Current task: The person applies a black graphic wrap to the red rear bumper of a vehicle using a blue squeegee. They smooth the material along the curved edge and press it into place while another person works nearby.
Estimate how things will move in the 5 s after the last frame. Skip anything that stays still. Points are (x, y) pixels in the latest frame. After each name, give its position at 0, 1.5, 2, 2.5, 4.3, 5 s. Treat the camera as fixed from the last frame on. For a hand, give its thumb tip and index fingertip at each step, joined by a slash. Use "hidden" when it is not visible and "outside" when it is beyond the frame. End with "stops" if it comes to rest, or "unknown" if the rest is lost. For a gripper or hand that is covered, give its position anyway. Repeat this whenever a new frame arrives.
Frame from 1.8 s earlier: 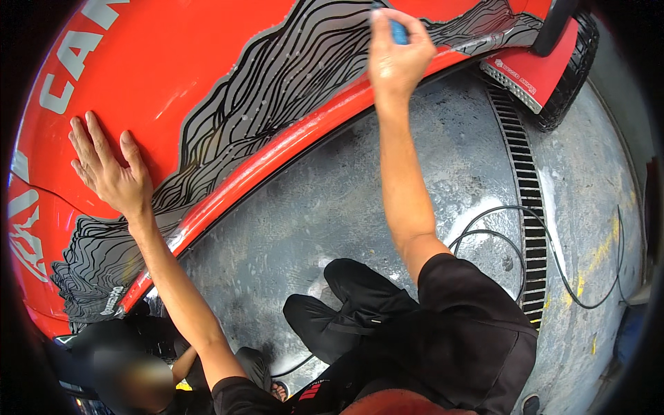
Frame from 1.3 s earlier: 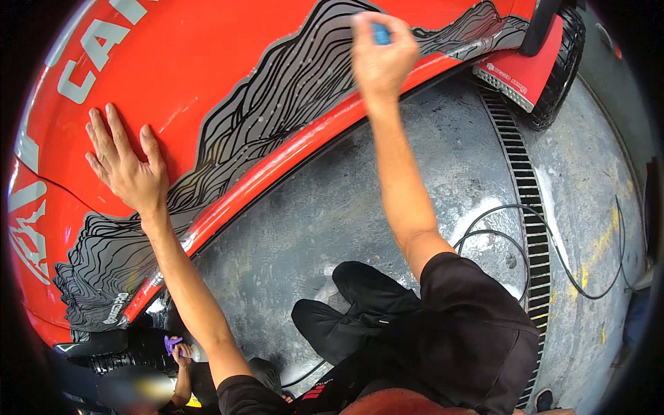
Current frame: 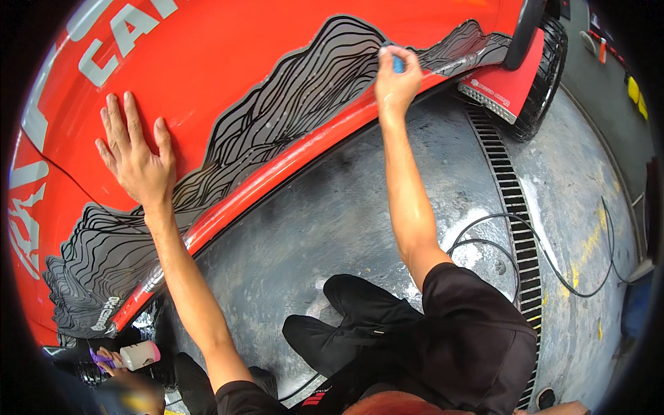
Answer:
blue clay lump: (397, 63) (428, 62) (425, 60) (421, 61) (401, 75) (386, 76)
right hand: (383, 50)/(388, 52) (419, 50)/(420, 55) (415, 49)/(417, 53) (413, 51)/(416, 55) (386, 65)/(391, 66) (373, 68)/(378, 66)

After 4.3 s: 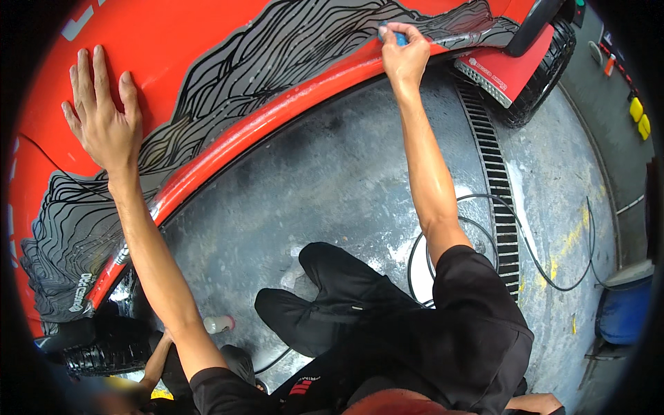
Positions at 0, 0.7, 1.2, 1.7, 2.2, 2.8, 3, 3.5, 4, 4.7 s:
blue clay lump: (399, 38) (383, 36) (399, 24) (395, 24) (392, 21) (388, 37) (341, 87) (286, 179) (231, 178) (244, 180)
right hand: (384, 26)/(390, 27) (370, 26)/(376, 25) (374, 15)/(380, 16) (368, 14)/(374, 14) (368, 15)/(373, 13) (364, 26)/(371, 22) (342, 71)/(330, 59) (290, 159)/(266, 150) (203, 175)/(198, 159) (202, 160)/(213, 157)

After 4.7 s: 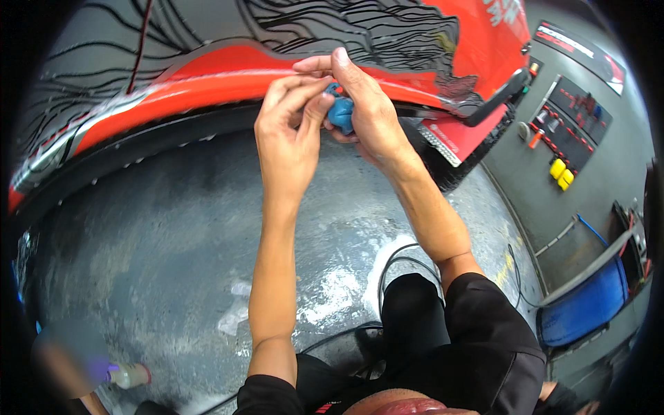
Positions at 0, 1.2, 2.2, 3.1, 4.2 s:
blue clay lump: (341, 111) (428, 94) (438, 105) (406, 76) (428, 74)
left hand: (339, 98)/(325, 77) (418, 98)/(405, 85) (439, 102)/(431, 96) (376, 75)/(369, 66) (326, 94)/(322, 74)
right hand: (346, 47)/(298, 71) (458, 94)/(427, 83) (441, 112)/(437, 88) (405, 81)/(408, 72) (417, 70)/(426, 65)

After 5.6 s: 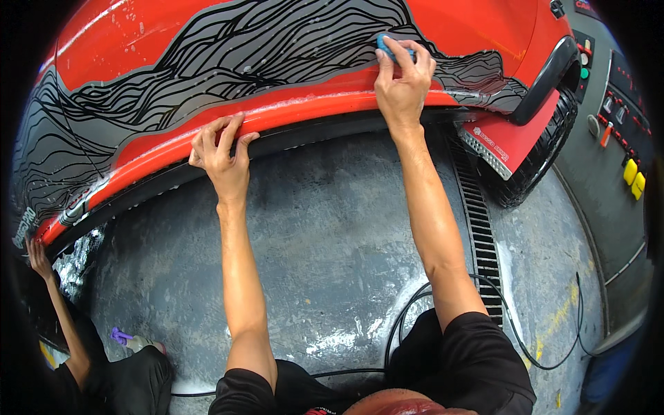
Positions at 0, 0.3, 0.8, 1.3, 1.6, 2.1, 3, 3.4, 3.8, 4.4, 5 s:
blue clay lump: (390, 47) (409, 44) (390, 41) (384, 39) (376, 42) (368, 44) (417, 69) (395, 61) (392, 61) (388, 66) (413, 73)
left hand: (254, 133)/(241, 113) (256, 132)/(242, 113) (256, 132)/(243, 112) (257, 132)/(243, 113) (259, 132)/(244, 113) (258, 132)/(243, 114) (249, 132)/(239, 112) (244, 133)/(234, 114) stops
right hand: (386, 50)/(392, 38) (388, 45)/(392, 34) (382, 42)/(383, 32) (373, 46)/(372, 35) (357, 51)/(358, 38) (356, 50)/(357, 37) (400, 65)/(407, 57) (384, 63)/(389, 52) (392, 62)/(396, 51) (381, 69)/(386, 59) (403, 69)/(410, 61)

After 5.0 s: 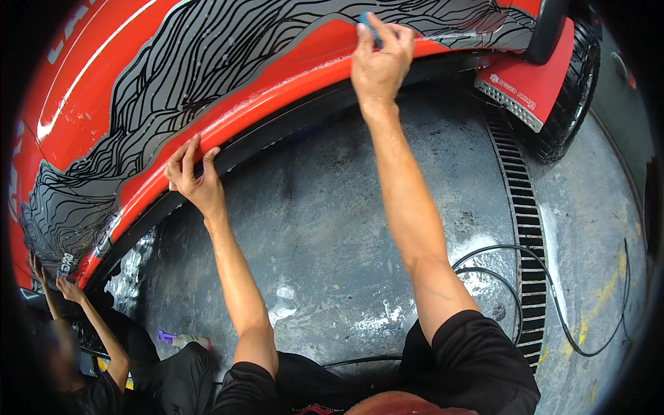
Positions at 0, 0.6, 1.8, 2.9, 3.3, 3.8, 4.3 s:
blue clay lump: (370, 29) (390, 29) (383, 14) (353, 11) (388, 5) (348, 1) (344, 1)
right hand: (356, 28)/(363, 17) (373, 27)/(378, 17) (385, 32)/(389, 29) outside/(357, 1) outside/(367, 1) outside outside

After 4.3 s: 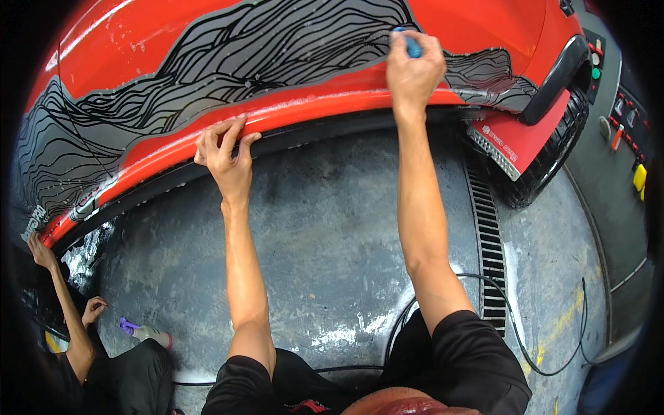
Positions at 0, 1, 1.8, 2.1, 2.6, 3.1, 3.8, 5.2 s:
blue clay lump: (411, 45) (396, 35) (392, 30) (371, 7) (366, 11) (340, 23) (317, 39) (344, 103)
left hand: (256, 134)/(244, 115) (259, 134)/(246, 116) (262, 135)/(249, 116) (261, 135)/(247, 116) (264, 133)/(249, 116) (265, 133)/(250, 116) (266, 132)/(251, 116) (343, 128)/(333, 88)
right hand: (396, 32)/(402, 35) (386, 24)/(393, 28) (377, 18)/(385, 23) outside (350, 1)/outside (331, 11)/(336, 11) (299, 35)/(304, 35) (352, 93)/(342, 57)

